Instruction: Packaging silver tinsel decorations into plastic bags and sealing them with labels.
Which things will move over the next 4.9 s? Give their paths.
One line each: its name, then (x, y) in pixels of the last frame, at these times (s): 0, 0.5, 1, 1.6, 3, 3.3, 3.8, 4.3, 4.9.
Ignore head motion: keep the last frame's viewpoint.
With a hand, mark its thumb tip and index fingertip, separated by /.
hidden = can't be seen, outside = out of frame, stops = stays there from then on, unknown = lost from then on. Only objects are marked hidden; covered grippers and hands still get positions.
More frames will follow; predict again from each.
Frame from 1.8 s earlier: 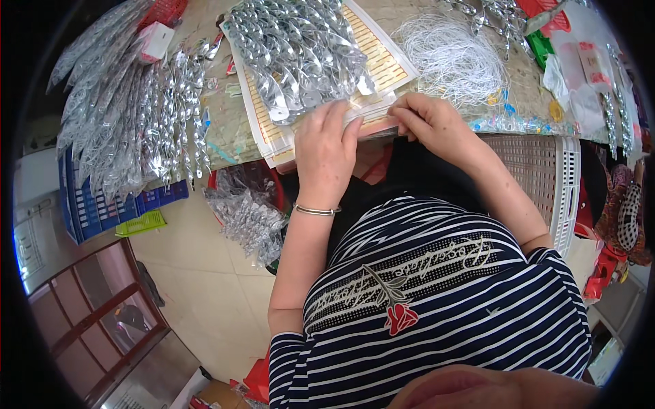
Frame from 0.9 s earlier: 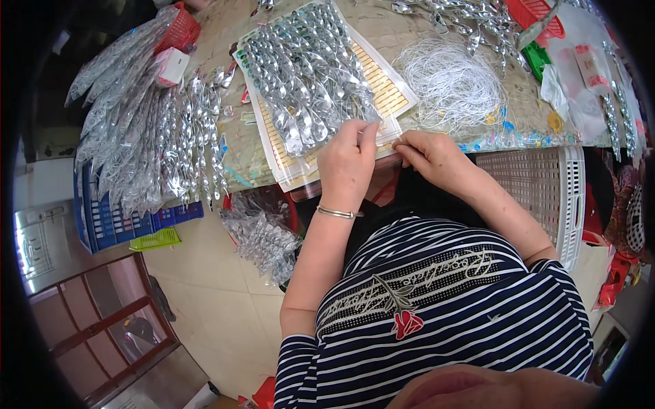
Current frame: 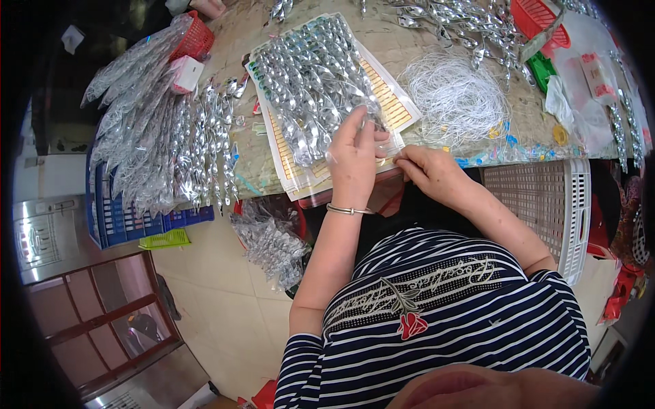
thin red adhesive backing strip: (385, 175) (385, 175) (385, 175) (385, 175) (387, 172) (374, 167) (345, 178) (320, 190) (330, 186)
left hand: (372, 125)/(365, 108) (370, 129)/(355, 110) (354, 132)/(333, 117) (367, 144)/(359, 122) (381, 159)/(381, 150) (376, 132)/(375, 118) (308, 190)/(285, 182) (309, 179)/(304, 179) (296, 180)/(306, 184)
right hand: (402, 164)/(407, 165) (402, 163)/(405, 163) (400, 162)/(404, 163) (400, 163)/(404, 164) (412, 154)/(411, 145) (415, 146)/(411, 138) (420, 141)/(418, 133) (320, 169)/(310, 152) (364, 168)/(352, 160)

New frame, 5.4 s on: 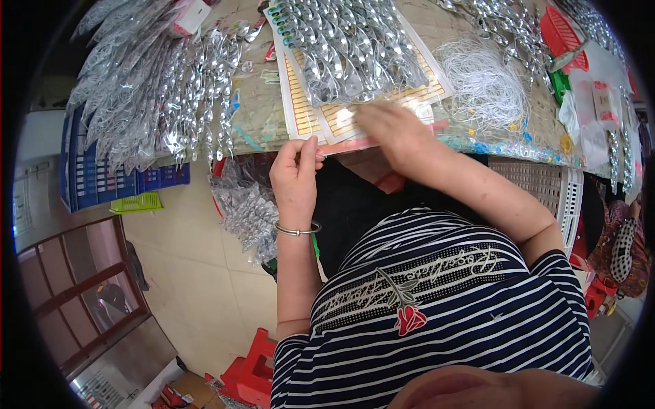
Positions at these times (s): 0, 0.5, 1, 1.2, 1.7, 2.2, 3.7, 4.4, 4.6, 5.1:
thin red adhesive backing strip: (358, 144) (367, 142) (371, 141) (360, 143) (414, 131) stops
left hand: (312, 141)/(316, 149) (310, 143)/(313, 152) (311, 143)/(313, 153) (296, 138)/(310, 149) (312, 127)/(323, 142) (314, 127)/(326, 141) (320, 136)/(330, 148) (324, 136)/(332, 151) (326, 137)/(333, 152) (320, 135)/(333, 150)
right hand: (373, 143)/(361, 119) (403, 142)/(385, 125) (406, 126)/(392, 110) (399, 142)/(378, 128) (331, 155)/(324, 141) (331, 151)/(328, 138) (342, 161)/(342, 154) (338, 156)/(342, 149) (338, 159)/(343, 152) (341, 161)/(338, 149)

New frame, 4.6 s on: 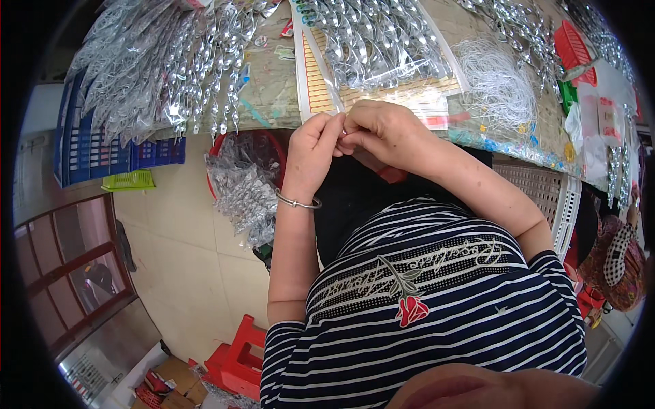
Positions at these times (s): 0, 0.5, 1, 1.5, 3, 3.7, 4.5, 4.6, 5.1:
clear plastic bag of silver spirals: (375, 43) (377, 48) (379, 47) (378, 49) (398, 44) (392, 41) (390, 22) (383, 20) (372, 26)
thin red adhesive backing strip: (434, 121) (435, 121) (433, 121) (458, 120) hidden (484, 168) hidden hidden hidden
left hand: (340, 118)/(345, 133) (335, 115)/(346, 132) (338, 116)/(347, 132) (315, 120)/(326, 135) (324, 130)/(329, 119) (316, 127)/(316, 122) (310, 101)/(304, 115) (310, 98)/(305, 104) (335, 91)/(328, 106)
right hand: (351, 140)/(357, 134) (356, 142)/(354, 130) (358, 143)/(363, 136) (541, 168)/(539, 161) (450, 118)/(444, 107) (454, 103)/(449, 100) (441, 85)/(456, 78) (436, 85)/(449, 74) (432, 63)/(442, 68)

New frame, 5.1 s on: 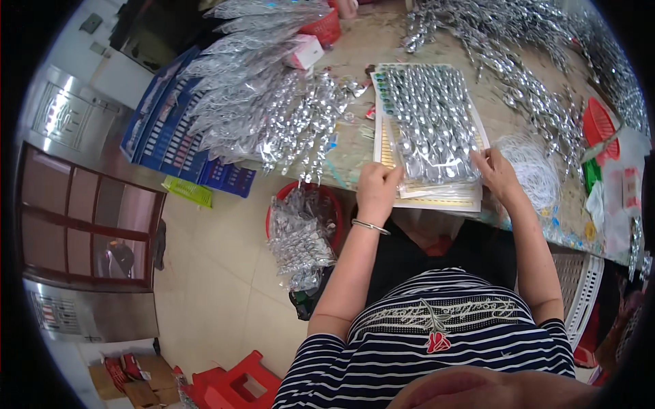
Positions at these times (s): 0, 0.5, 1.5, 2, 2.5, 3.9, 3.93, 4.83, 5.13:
clear plastic bag of silver spirals: (430, 125) (430, 125) (324, 236) (290, 287) (275, 270) (335, 248) stops
left hand: (398, 170)/(391, 180) (400, 156)/(401, 171) (356, 273)/(358, 226) (333, 306)/(330, 293) (297, 287)/(297, 282) (411, 253)/(415, 232) (413, 254)/(417, 234) (423, 251)/(426, 250) (368, 238)/(368, 238)
right hand: (474, 154)/(483, 158) (466, 143)/(467, 152) (430, 216)/(421, 180) (329, 276)/(334, 265) (360, 251)/(360, 253) (412, 254)/(411, 252) (414, 255)/(413, 253) (411, 257)/(417, 224) (497, 145)/(499, 133)

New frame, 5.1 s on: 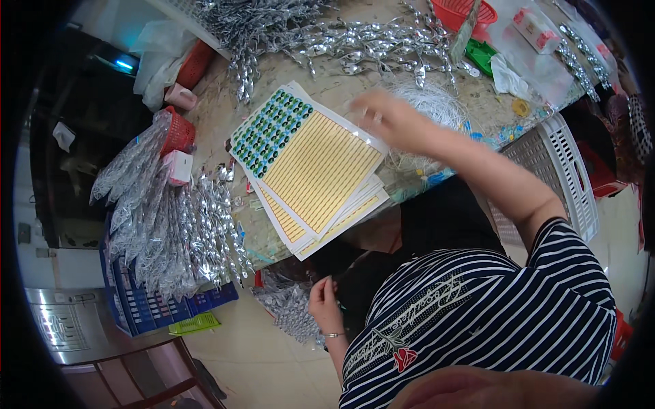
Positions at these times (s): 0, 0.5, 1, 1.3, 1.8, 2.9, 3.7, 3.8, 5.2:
single silver spiral ornament: hidden (372, 57) (356, 22) (329, 161) (341, 228) (339, 240) (298, 282) (295, 283) (332, 247)
single white string: hidden hidden hidden hidden hidden (475, 98) (365, 165) (372, 162) (355, 235)
left hand: (328, 281)/(330, 279) (329, 296)/(322, 305) (311, 304)/(286, 298) (301, 299)/(291, 308) (334, 242)/(330, 220) (348, 243)/(353, 231) (313, 258)/(317, 248) (307, 259)/(310, 250) (340, 256)/(336, 239)
right hand: (360, 129)/(356, 115) (384, 67)/(393, 59) outside (312, 19)/(323, 42) (347, 210)/(344, 207) (492, 87)/(488, 89) (371, 158)/(365, 153) (377, 152)/(371, 147) (363, 215)/(361, 218)

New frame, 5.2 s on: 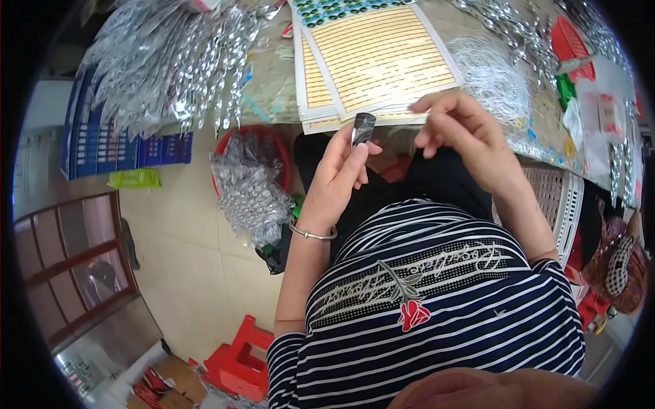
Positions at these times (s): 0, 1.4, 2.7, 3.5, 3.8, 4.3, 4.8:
single silver spiral ornament: (361, 133) (373, 132) (381, 151) (402, 161) (366, 169) (348, 179) (377, 169)
single white string: (413, 131) (396, 123) (403, 130) (379, 141) (401, 143) (401, 145) (371, 134)
left hand: (368, 147)/(368, 128) (377, 155)/(367, 119) (389, 167)/(382, 123) (395, 162)/(401, 148) (367, 151)/(375, 144) (344, 161)/(351, 156) (376, 151)/(385, 144)
right hand: (439, 116)/(431, 118) (410, 131)/(417, 129) (403, 133)/(405, 121) (387, 140)/(386, 141) (402, 148)/(398, 137) (487, 107)/(482, 110) (394, 138)/(392, 134)

